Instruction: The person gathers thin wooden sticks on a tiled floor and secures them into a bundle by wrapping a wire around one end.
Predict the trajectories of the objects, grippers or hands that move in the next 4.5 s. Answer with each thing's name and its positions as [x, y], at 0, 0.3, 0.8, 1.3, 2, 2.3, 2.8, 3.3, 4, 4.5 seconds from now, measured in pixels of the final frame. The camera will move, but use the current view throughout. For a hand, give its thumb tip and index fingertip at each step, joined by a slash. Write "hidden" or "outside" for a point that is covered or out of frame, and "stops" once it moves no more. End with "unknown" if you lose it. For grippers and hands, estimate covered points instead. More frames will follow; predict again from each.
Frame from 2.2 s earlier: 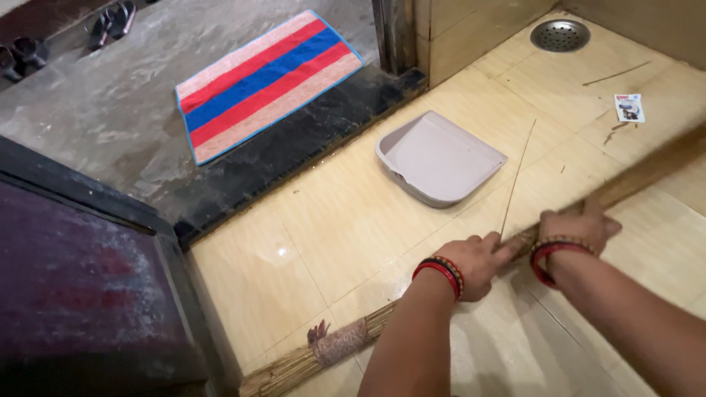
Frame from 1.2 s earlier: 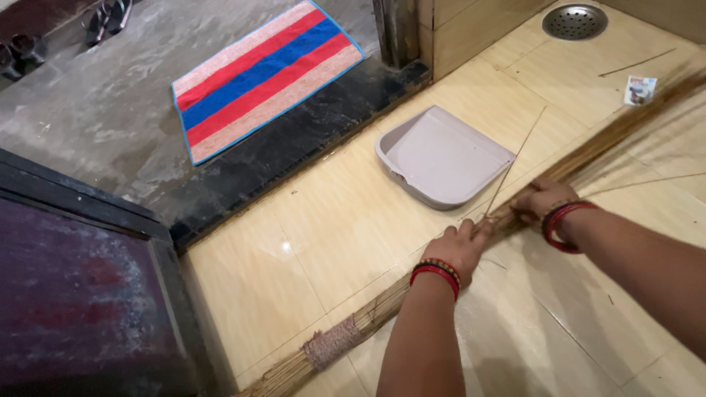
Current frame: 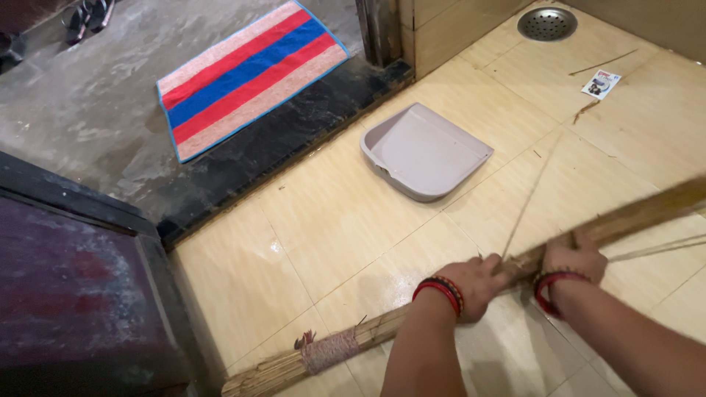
bundle of thin wooden sticks (broom): [516, 268] [500, 227] [508, 234] [541, 303] [500, 233] [499, 219] [550, 323] [527, 266] [525, 242] [555, 304]
left hand: [479, 297]/[514, 270] [463, 268]/[491, 228] [487, 266]/[501, 225] [519, 333]/[545, 291] [469, 266]/[492, 231] [470, 260]/[491, 222] [524, 352]/[560, 314] [496, 296]/[524, 263] [491, 276]/[522, 241] [517, 328]/[561, 297]
right hand: [558, 237]/[575, 232] [523, 199]/[521, 200] [552, 195]/[596, 181] [615, 266]/[657, 276] [533, 201]/[552, 205] [542, 182]/[572, 169] [641, 291]/[680, 302] [583, 231]/[621, 229] [613, 197]/[678, 183] [628, 283]/[685, 292]

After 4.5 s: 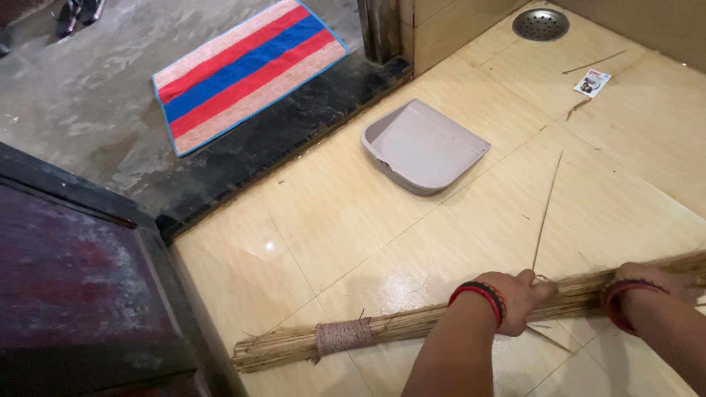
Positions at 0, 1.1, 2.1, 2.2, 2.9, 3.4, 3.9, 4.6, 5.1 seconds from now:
bundle of thin wooden sticks (broom): [549, 299] [508, 226] [514, 253] [507, 236] [528, 260] [524, 254] [516, 201] [545, 282] [508, 205]
left hand: [513, 322]/[555, 292] [477, 255]/[502, 225] [481, 268]/[511, 246] [474, 257]/[502, 232] [491, 290]/[522, 254] [529, 278]/[539, 238] [493, 232]/[511, 195] [529, 295]/[552, 280] [477, 232]/[500, 200]
right hand: [619, 279]/[672, 287] [583, 162]/[611, 163] [565, 209]/[614, 206] [555, 193]/[586, 193] [602, 209]/[668, 208] [563, 228]/[608, 217] [566, 166]/[594, 147] [588, 253]/[655, 245] [548, 168]/[548, 170]

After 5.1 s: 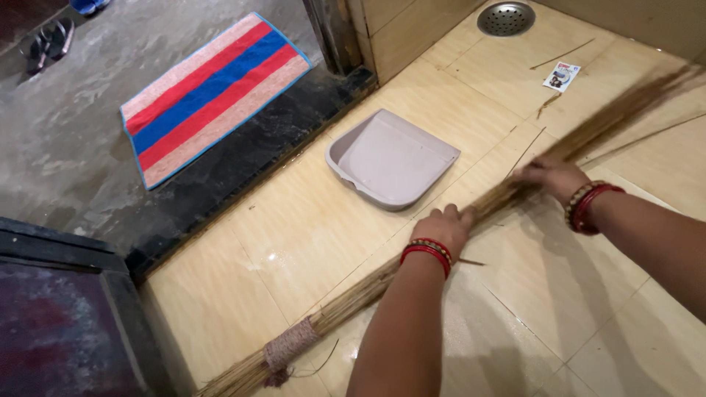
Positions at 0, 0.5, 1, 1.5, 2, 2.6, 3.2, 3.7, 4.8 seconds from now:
bundle of thin wooden sticks (broom): [479, 212] [514, 276] [522, 296] [491, 221] [511, 242] [523, 290] [499, 211] [530, 289] [501, 225]
left hand: [449, 243]/[469, 208] [496, 303]/[518, 270] [511, 306]/[535, 287] [471, 246]/[487, 212] [489, 269]/[512, 242] [532, 306]/[551, 268] [484, 240]/[496, 200] [538, 302]/[555, 270] [488, 248]/[496, 210]
right hand: [516, 171]/[518, 172] [582, 230]/[630, 229] [587, 255]/[654, 252] [538, 175]/[543, 179] [568, 196]/[614, 187] [586, 258]/[651, 250] [539, 170]/[547, 173] [606, 234]/[658, 236] [546, 177]/[565, 165]

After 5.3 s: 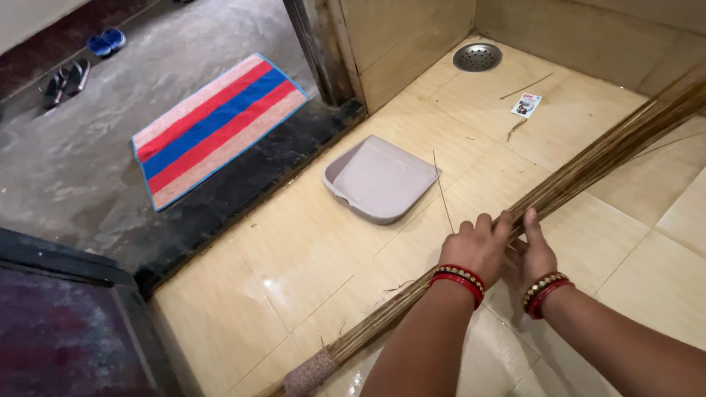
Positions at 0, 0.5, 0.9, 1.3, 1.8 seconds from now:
bundle of thin wooden sticks (broom): [503, 228] [507, 202] [522, 164] [550, 132] [623, 82]
left hand: [496, 253]/[501, 213] [512, 217]/[513, 179] [528, 187]/[535, 136] [553, 161]/[578, 106] [640, 119]/[692, 35]
right hand: [532, 213]/[510, 222] [546, 170]/[519, 177] [568, 125]/[538, 147] [618, 63]/[612, 91] outside

